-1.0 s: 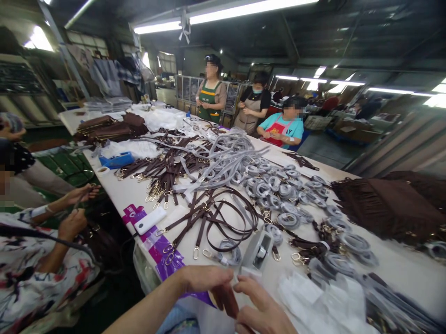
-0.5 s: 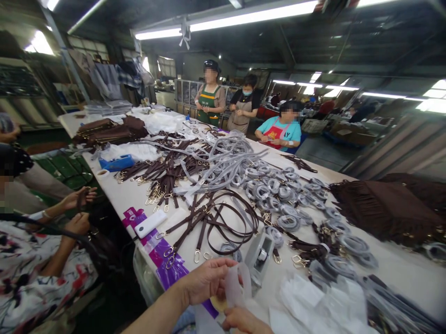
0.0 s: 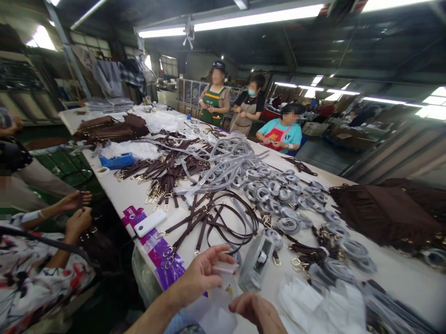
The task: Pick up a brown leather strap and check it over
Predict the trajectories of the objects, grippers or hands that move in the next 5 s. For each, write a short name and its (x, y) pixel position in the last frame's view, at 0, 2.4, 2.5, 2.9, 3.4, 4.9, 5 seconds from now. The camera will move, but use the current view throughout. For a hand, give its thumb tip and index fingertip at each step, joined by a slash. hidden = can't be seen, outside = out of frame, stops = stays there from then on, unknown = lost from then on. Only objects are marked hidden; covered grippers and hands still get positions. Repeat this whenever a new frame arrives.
brown leather strap with metal clasps: (192, 218) (194, 213) (193, 211) (187, 225) (188, 265) (173, 280) (169, 286)
translucent plastic sleeve: (220, 292) hidden (143, 268) (146, 278) (176, 274) (160, 294) (158, 299)
right hand: (253, 286)/(233, 304) (183, 218)/(182, 221) (185, 214)/(185, 218) (198, 230)/(204, 235) (191, 268)/(193, 275) (200, 279)/(208, 288) (203, 280)/(211, 286)

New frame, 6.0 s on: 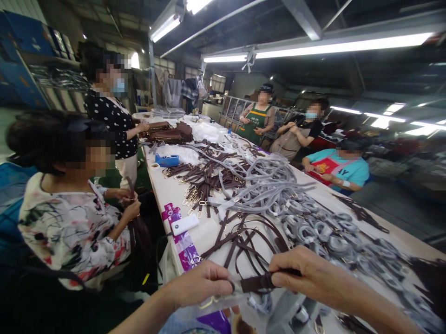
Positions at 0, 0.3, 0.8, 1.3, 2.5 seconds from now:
brown leather strap with metal clasps: (256, 283) (257, 281) (256, 284) (254, 272) (256, 275)
translucent plastic sleeve: (222, 299) (230, 295) (224, 294) (234, 285) (222, 291)
left hand: (234, 295)/(240, 307) (241, 295)/(248, 308) (247, 284)/(244, 299) (243, 300)/(246, 291) (226, 304)/(227, 309)
right hand: (271, 279)/(278, 291) (267, 277)/(273, 289) (270, 285)/(270, 291) (260, 264)/(269, 278) (282, 257)/(297, 271)

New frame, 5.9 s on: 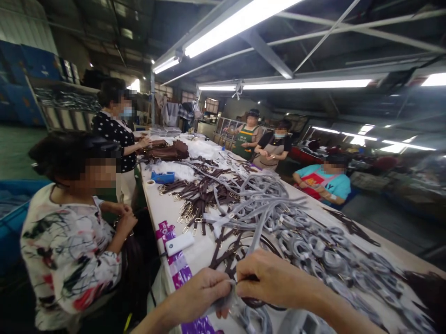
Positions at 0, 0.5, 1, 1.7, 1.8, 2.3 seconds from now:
brown leather strap with metal clasps: (241, 280) (246, 269) (248, 247) (241, 258) (242, 265) (244, 264)
translucent plastic sleeve: (223, 299) (216, 289) (192, 266) (204, 266) (210, 278) (213, 280)
left hand: (238, 280)/(228, 307) (236, 267)/(230, 295) (212, 246)/(204, 267) (217, 253)/(204, 277) (231, 260)/(219, 286) (228, 263)/(219, 288)
right hand: (244, 288)/(251, 294) (251, 267)/(263, 274) (281, 229)/(297, 254) (261, 255)/(278, 266) (252, 264)/(266, 272) (258, 260)/(260, 265)

